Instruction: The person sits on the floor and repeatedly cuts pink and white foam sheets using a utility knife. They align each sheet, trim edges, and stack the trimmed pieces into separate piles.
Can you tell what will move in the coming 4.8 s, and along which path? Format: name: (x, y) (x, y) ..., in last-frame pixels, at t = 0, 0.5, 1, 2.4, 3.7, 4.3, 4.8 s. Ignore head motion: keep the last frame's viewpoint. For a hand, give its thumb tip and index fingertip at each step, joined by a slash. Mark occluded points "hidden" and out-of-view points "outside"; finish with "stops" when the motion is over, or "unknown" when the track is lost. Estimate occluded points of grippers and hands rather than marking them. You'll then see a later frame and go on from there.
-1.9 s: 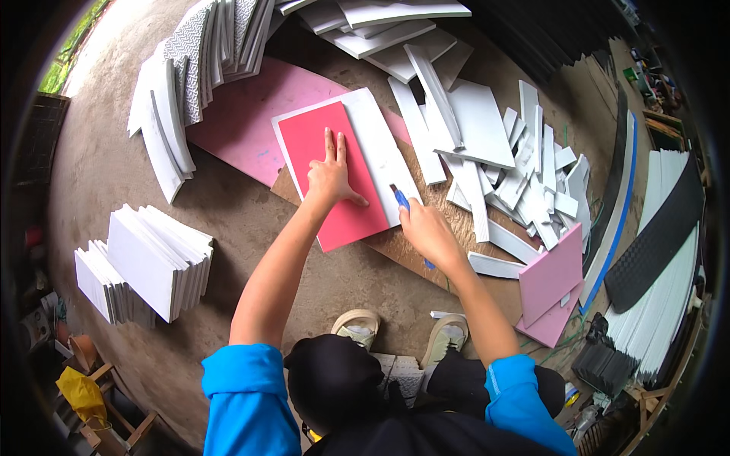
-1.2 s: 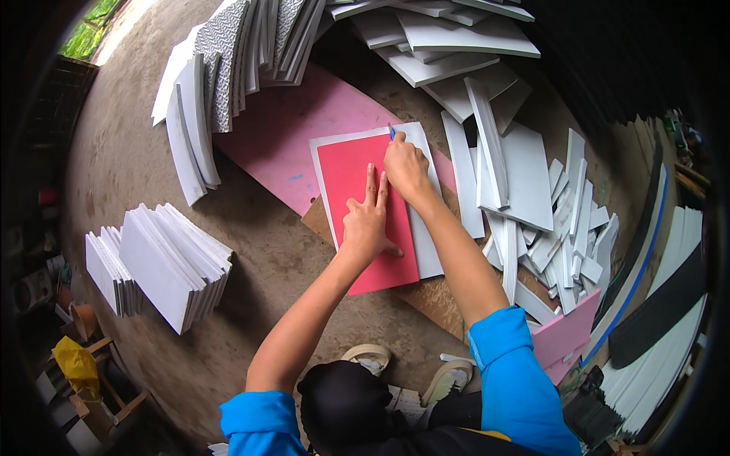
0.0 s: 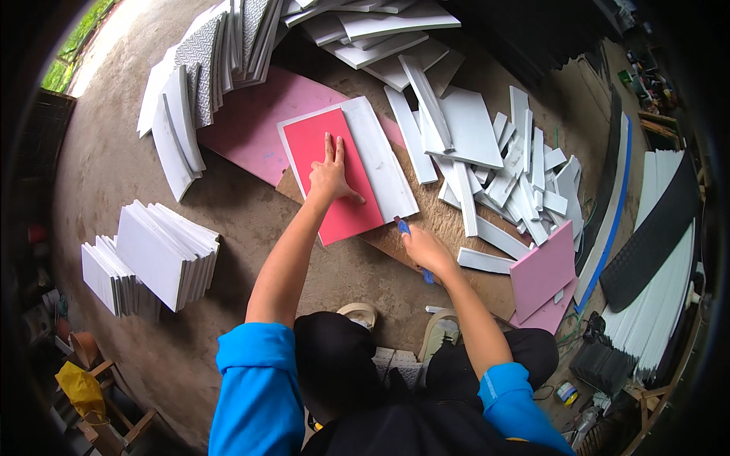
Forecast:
blue utility knife: (414, 249) (413, 195) (507, 81) (389, 179) (429, 164) (411, 162) (409, 159)
white rectangular foam sheet: (348, 168) (348, 168) (348, 168) (333, 167) (338, 176) (329, 174) (329, 173)
wide white foam offcut: (381, 157) (378, 155) (446, 83) (479, 125) stops
left hand: (358, 205)/(337, 136) (359, 206)/(339, 136) (362, 206)/(342, 136) (330, 194)/(323, 195) (286, 195)/(281, 185) (299, 213)/(281, 189) (296, 217)/(282, 191)
right hand: (405, 232)/(411, 238) (399, 197)/(415, 187) (515, 94)/(513, 80) (370, 184)/(387, 171) (408, 167)/(416, 161) (392, 167)/(407, 155) (390, 168)/(405, 155)

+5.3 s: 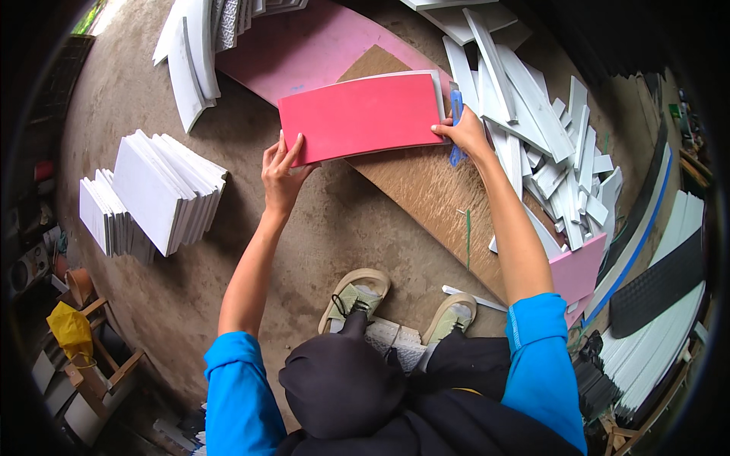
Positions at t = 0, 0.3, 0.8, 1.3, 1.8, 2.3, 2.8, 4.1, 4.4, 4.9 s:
blue utility knife: (456, 123) (451, 121) (448, 131) (435, 102) (442, 104) (445, 172) (461, 164) (451, 190) (465, 160) (457, 109)
short narrow white foam strip: hidden hidden hidden hidden hidden hidden hidden (438, 104) (438, 104) (446, 87)
left hand: (314, 164)/(304, 133) (317, 162)/(304, 129) (425, 119)/(423, 87) (424, 146)/(419, 91) unknown
right hand: (431, 130)/(449, 117) (430, 128)/(447, 116) (430, 125)/(449, 113) (431, 95)/(439, 96) (429, 94)/(432, 99) (443, 153)/(445, 161) (451, 140)/(457, 147) (446, 171)/(449, 179) (456, 144)/(462, 152) (457, 117)/(465, 100)

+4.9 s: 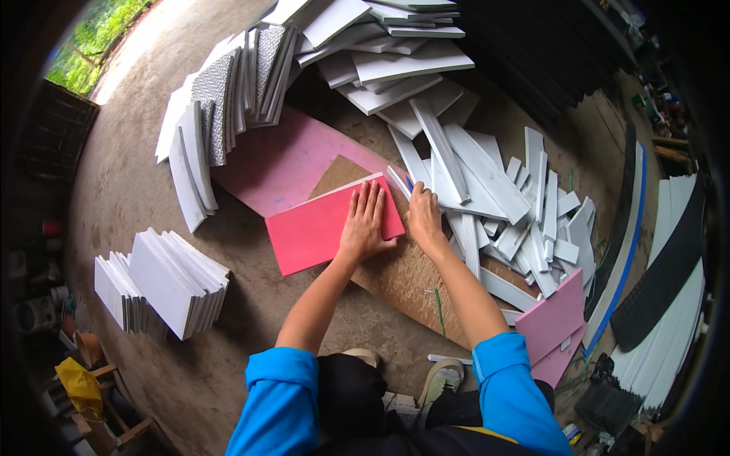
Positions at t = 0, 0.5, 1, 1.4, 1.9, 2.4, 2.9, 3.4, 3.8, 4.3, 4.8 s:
red rectangular foam template: (334, 225) (334, 225) (335, 224) (333, 226) (345, 170) (337, 203) (339, 219) (338, 219) (346, 220) stops
blue utility knife: (415, 199) (402, 210) (412, 201) (411, 202) (458, 225) (432, 257) (387, 239) (383, 239) (370, 176) (366, 176) (408, 294)
white rectangular foam sheet: (334, 221) (334, 221) (335, 220) (333, 221) (344, 174) (342, 203) (342, 219) (341, 218) (349, 219) stops
short narrow white foam strip: (400, 185) (429, 168) stops
right hand: (416, 207)/(421, 190) (394, 210)/(407, 198) (389, 203)/(401, 193) (388, 202)/(400, 188) (438, 206)/(441, 195) (414, 246)/(423, 247) (373, 240)/(386, 229) (370, 240)/(385, 229) (366, 175)/(376, 175) (360, 169)/(362, 171) (405, 290)/(408, 287)

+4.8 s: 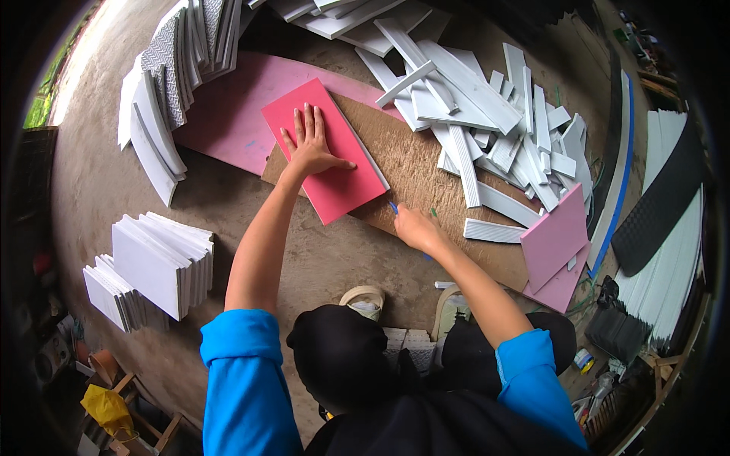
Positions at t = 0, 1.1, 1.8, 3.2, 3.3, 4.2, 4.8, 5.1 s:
blue utility knife: (404, 220) (338, 101) (409, 221) (418, 97) (419, 111) (605, 9) hidden (626, 100)
white rectangular foam sheet: (327, 148) (327, 148) (327, 148) hidden hidden (416, 127) (533, 145) (433, 175)
long thin white foam strip: (360, 141) (360, 141) (360, 141) (381, 98) (377, 107) outside hidden (545, 76)
right hand: (400, 216)/(403, 213) (329, 92)/(334, 95) (401, 217)/(407, 215) (428, 108)/(424, 92) (419, 122)/(422, 106) outside unknown

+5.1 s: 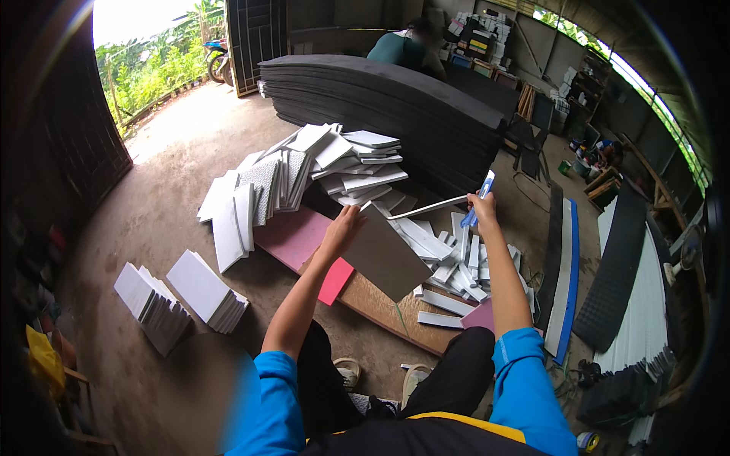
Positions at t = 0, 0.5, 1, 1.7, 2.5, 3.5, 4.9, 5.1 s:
blue utility knife: (479, 198) (439, 252) (412, 272) (412, 271) (409, 267) (409, 296) (375, 279) (375, 279)
white rectangular foam sheet: (381, 252) (366, 261) (372, 268) (376, 268) (374, 267) (374, 263) (217, 265) (191, 272)
left hand: (366, 219)/(361, 209) (366, 232)/(362, 224) (388, 248)/(390, 238) (394, 246)/(394, 238) (392, 248)/(390, 241) (387, 244)/(386, 236) (230, 310)/(218, 305) (210, 312)/(197, 309)
right hand: (468, 197)/(475, 193) (434, 251)/(431, 247) (407, 270)/(415, 268) (403, 270)/(410, 270) (401, 261)/(408, 265) (397, 288)/(404, 295) (262, 285)/(257, 272) (235, 284)/(230, 273)

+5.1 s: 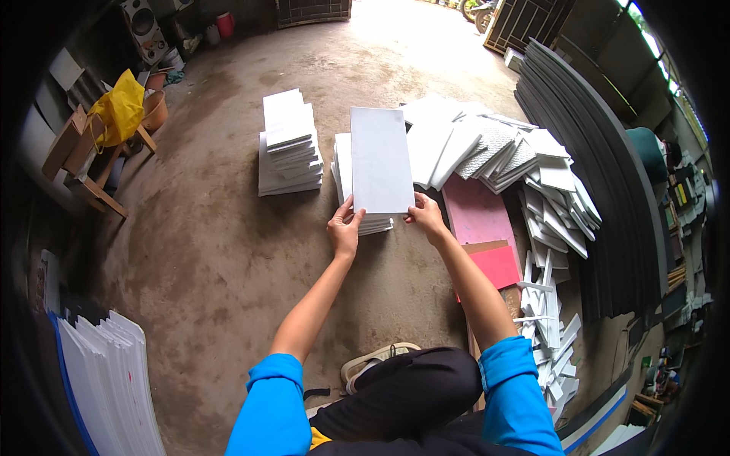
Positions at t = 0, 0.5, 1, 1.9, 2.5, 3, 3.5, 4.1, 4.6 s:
white rectangular foam sheet: (381, 161) (368, 169) stops
large white foam slab: (572, 236) (572, 236) (572, 236) (572, 236) (572, 236) (565, 232) (564, 237) (571, 263) (599, 322)
left hand: (364, 211)/(352, 196) (369, 215)/(356, 197) (360, 220)/(354, 195) (509, 310)/(516, 303) (536, 223)/(526, 211) (529, 212)/(510, 199) (533, 234)/(516, 234) (539, 261)/(521, 259) (560, 311)/(543, 304)
right hand: (409, 208)/(411, 194) (392, 214)/(400, 198) (406, 221)/(413, 207) (531, 354)/(530, 351) (567, 258)/(560, 264) (561, 233)/(551, 239) (559, 240)/(554, 251) (562, 269)/(556, 272) (589, 326)/(583, 325)

